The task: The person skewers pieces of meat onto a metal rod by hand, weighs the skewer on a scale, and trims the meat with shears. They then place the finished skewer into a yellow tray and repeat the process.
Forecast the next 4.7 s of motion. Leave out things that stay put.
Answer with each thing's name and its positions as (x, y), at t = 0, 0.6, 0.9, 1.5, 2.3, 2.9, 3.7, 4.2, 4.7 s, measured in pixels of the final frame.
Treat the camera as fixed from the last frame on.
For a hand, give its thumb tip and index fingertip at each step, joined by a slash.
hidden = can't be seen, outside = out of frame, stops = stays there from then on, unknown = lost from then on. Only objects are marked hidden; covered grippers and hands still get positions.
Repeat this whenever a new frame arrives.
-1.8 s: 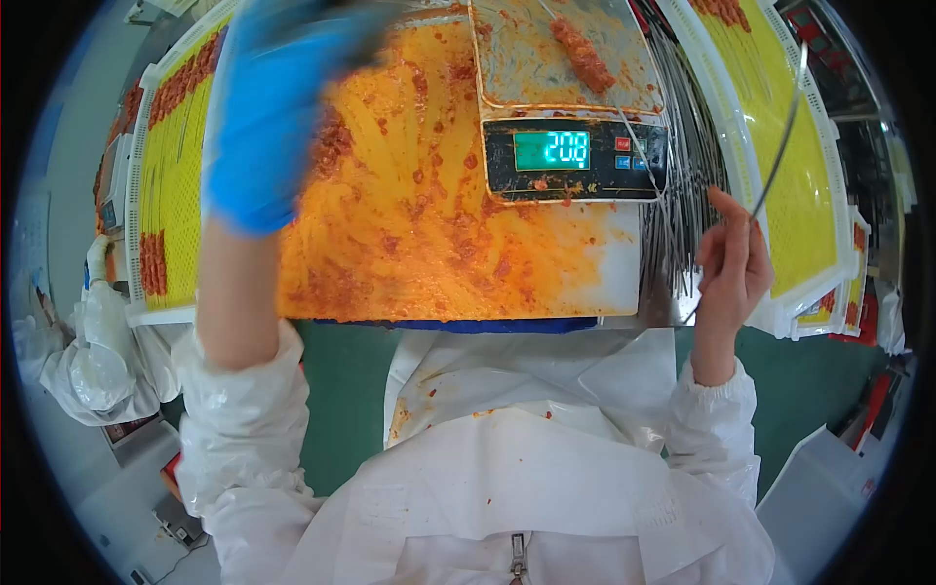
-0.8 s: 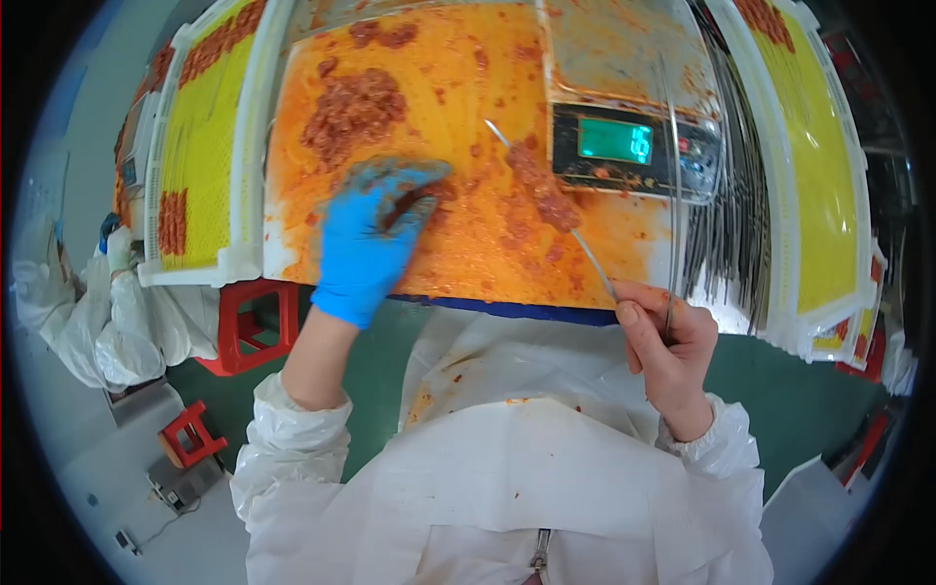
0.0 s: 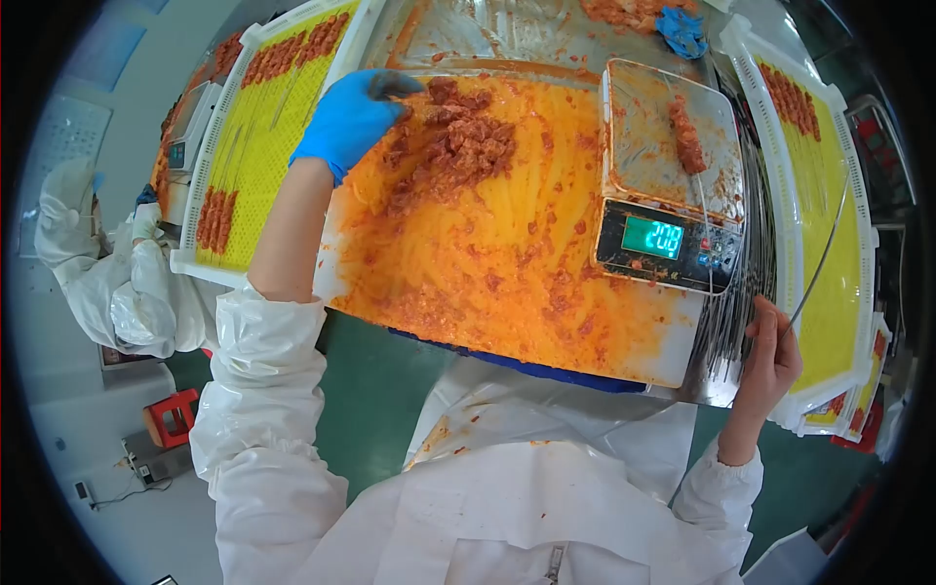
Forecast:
metal skewer with meat: (693, 164) (693, 164) (693, 164) (693, 164) (694, 168) (574, 327) (566, 331) (541, 344) (529, 334)
metal skewer with meat: (828, 249) (830, 277) (825, 292) (814, 298) (743, 228) (682, 323) (695, 310) (628, 329) (608, 326)
bare metal skewer: (828, 249) (830, 277) (825, 292) (814, 298) (745, 229) (686, 323) (699, 310) (636, 329) (616, 326)
small piece of marinated meat: hidden (388, 156) (413, 167) (459, 183) (608, 172) (486, 269) (487, 263) (487, 271) (489, 273)
left hand: (409, 118)/(424, 95) (421, 164)/(420, 155) (436, 181)/(441, 171) (481, 199)/(492, 178) (609, 200)/(623, 179) (480, 257)/(491, 241) (458, 258)/(466, 237) (469, 264)/(475, 254) (465, 259)/(473, 249)
right hand: (768, 315)/(764, 297) (761, 338)/(756, 319) (762, 344)/(758, 327) (754, 349)/(749, 333) (715, 265)/(723, 244) (610, 406)/(608, 391) (605, 412)/(606, 397) (589, 416)/(586, 401) (576, 409)/(577, 394)

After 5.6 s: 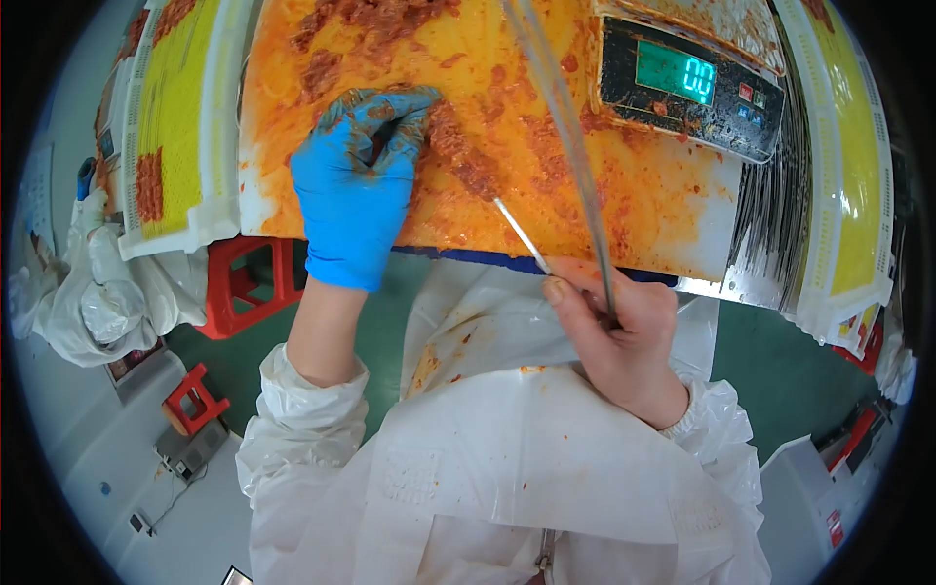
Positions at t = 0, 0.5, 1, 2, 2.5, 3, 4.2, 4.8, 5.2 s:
metal skewer with meat: (481, 183) (518, 193) (450, 100) hidden hidden hidden hidden hidden hidden
metal skewer with meat: (567, 146) (634, 125) (610, 124) hidden hidden hidden (737, 336) (681, 264) (732, 270)
bare metal skewer: (578, 146) (645, 126) (616, 124) hidden hidden hidden (747, 331) (711, 260) (750, 270)
left hand: (409, 124)/(412, 88) (428, 12)/outside (458, 51)/(571, 42) (499, 78)/(492, 55) (479, 158)/(496, 122) (438, 146)/(458, 106) (463, 151)/(477, 113) (471, 142)/(480, 110) (471, 144)/(480, 112)
right hand: (563, 294)/(558, 266) (581, 305)/(586, 265) (551, 309)/(556, 276) unknown

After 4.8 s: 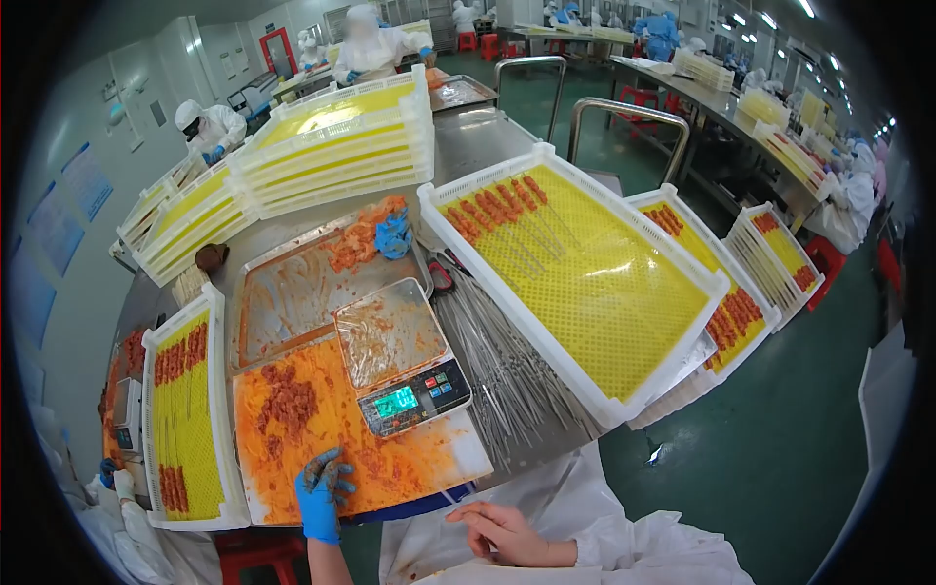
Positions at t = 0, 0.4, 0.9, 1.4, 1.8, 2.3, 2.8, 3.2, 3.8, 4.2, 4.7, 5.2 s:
metal skewer with meat: (427, 474) (448, 462) (457, 472) (496, 416) (441, 444) (435, 456) (403, 488) (398, 495) (398, 500) (385, 494) (391, 496) (368, 484)
bare metal skewer: (446, 464) (462, 455) (466, 468) (496, 416) (441, 444) (435, 456) (429, 458) (416, 468) (416, 475) (395, 476) (405, 474) (378, 460)
clump of marinated meat: hidden hidden hidden hidden (282, 454) (316, 425) (332, 456) (346, 463) (352, 472) stops
left hand: (332, 464)/(335, 452) (332, 465)/(335, 452) (333, 463)/(335, 450) (302, 429)/(297, 413) (291, 456)/(287, 448) (318, 431)/(322, 421) (338, 471)/(338, 457) (339, 471)/(343, 458) (345, 476)/(345, 466) (339, 475)/(336, 463) (337, 471)/(336, 461) (323, 470)/(320, 458)
right hand: (470, 516)/(450, 517) (481, 499)/(460, 496) (492, 513)/(470, 507) (491, 462)/(465, 456) (463, 498)/(446, 488) (461, 502)/(443, 493) (451, 522)/(437, 513) (446, 528)/(434, 518) (444, 534)/(432, 520) (429, 528)/(415, 512) (437, 531)/(424, 517) (411, 514)/(400, 501)

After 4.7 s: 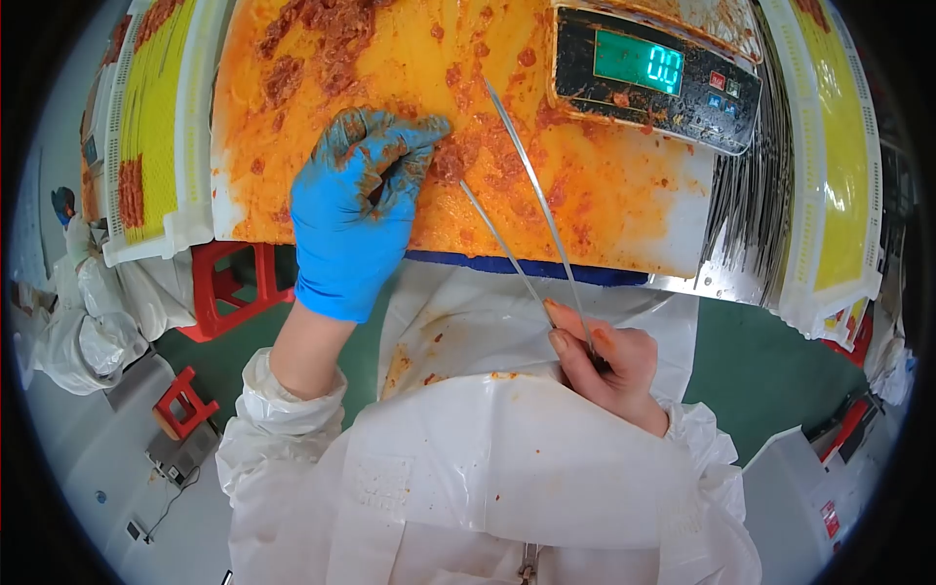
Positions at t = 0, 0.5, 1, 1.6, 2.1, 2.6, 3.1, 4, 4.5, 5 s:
metal skewer with meat: (497, 237) (476, 207) (463, 219) (447, 202) (448, 194) (457, 199) (463, 195) (456, 216) (450, 208) (496, 208)
bare metal skewer: (546, 205) (524, 163) (527, 175) (508, 167) (500, 164) (516, 178) (527, 157) (534, 175) (522, 154) (572, 163)
clump of marinated meat: (448, 164) (444, 159) (437, 184) (425, 172) hidden hidden hidden hidden hidden hidden
left hand: (413, 158)/(422, 134) (378, 151)/(384, 119) (357, 144)/(353, 94) (358, 135)/(368, 116) (343, 139)/(357, 116) (371, 134)/(386, 107) (362, 168)/(364, 137) (346, 191)/(349, 151) (301, 149)/(301, 122) (252, 109)/(262, 87)
right hand: (557, 343)/(552, 312) (545, 312)/(539, 277) (539, 329)/(530, 296) (521, 315)/(510, 277) (527, 310)/(516, 270) (533, 315)/(525, 279) (536, 311)/(529, 278) (553, 323)/(539, 294) (526, 314)/(515, 279) (559, 313)/(553, 280)

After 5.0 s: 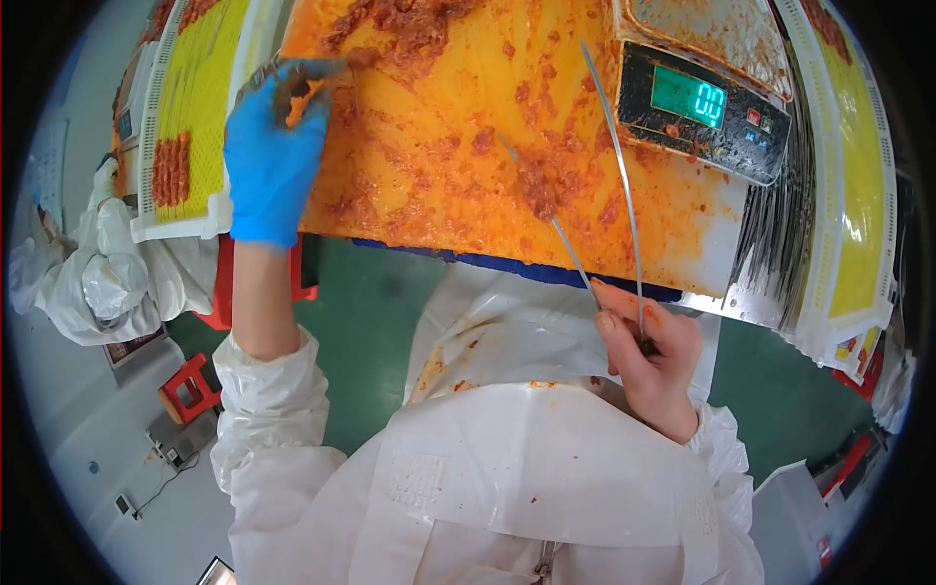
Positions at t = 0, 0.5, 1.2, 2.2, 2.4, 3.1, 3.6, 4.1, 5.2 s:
metal skewer with meat: (553, 219) (544, 227) (571, 206) (496, 239) (488, 234) (483, 223) (455, 202) (619, 165) (582, 210)
bare metal skewer: (624, 183) (601, 183) (682, 157) (546, 195) (535, 192) (529, 179) (463, 159) (711, 113) (664, 157)
left hand: (320, 98)/(333, 77) (434, 122)/(446, 99) (430, 147)/(446, 109) (402, 168)/(414, 143) (404, 172)/(422, 145) (390, 170)/(407, 144) (388, 178)/(398, 148) (379, 109)/(413, 84) (433, 69)/(445, 54)
right hand: (604, 321)/(601, 289) (604, 331)/(599, 296) (615, 317)/(614, 287) (563, 334)/(557, 303) (558, 326)/(549, 295) (567, 320)/(557, 290) (530, 299)/(518, 259) (669, 274)/(667, 243) (627, 307)/(622, 284)

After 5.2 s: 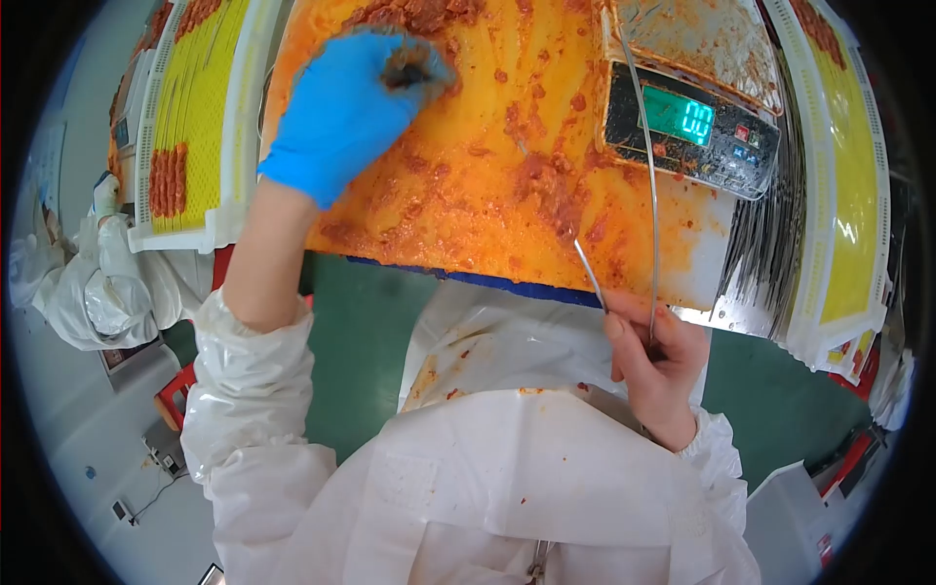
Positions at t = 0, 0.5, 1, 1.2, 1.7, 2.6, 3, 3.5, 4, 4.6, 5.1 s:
metal skewer with meat: (569, 228) (578, 262) (537, 239) (534, 246) (519, 239) (526, 239) (505, 217) (517, 232) (495, 207) (741, 60) (741, 60)
bare metal skewer: (651, 175) (663, 208) (587, 181) (584, 185) (567, 184) (569, 187) (542, 182) (553, 187) (487, 169) (875, 158) (869, 200)
left hand: (423, 91)/(435, 75) (443, 163)/(457, 136) (446, 154)/(465, 131) (448, 150)/(461, 127) (428, 146)/(444, 129) (440, 145)/(453, 123) (430, 146)/(441, 131) (438, 150)/(449, 132) (446, 157)/(453, 135) (404, 64)/(408, 41) (650, 42)/(681, 32)
right hand: (613, 322)/(608, 300) (617, 350)/(615, 327) (588, 332)/(582, 300) (583, 326)/(581, 299) (569, 326)/(566, 293) (576, 325)/(571, 290) (556, 313)/(552, 278) (568, 325)/(564, 289) (545, 299)/(539, 274) (805, 207)/(803, 190) (811, 239)/(806, 227)

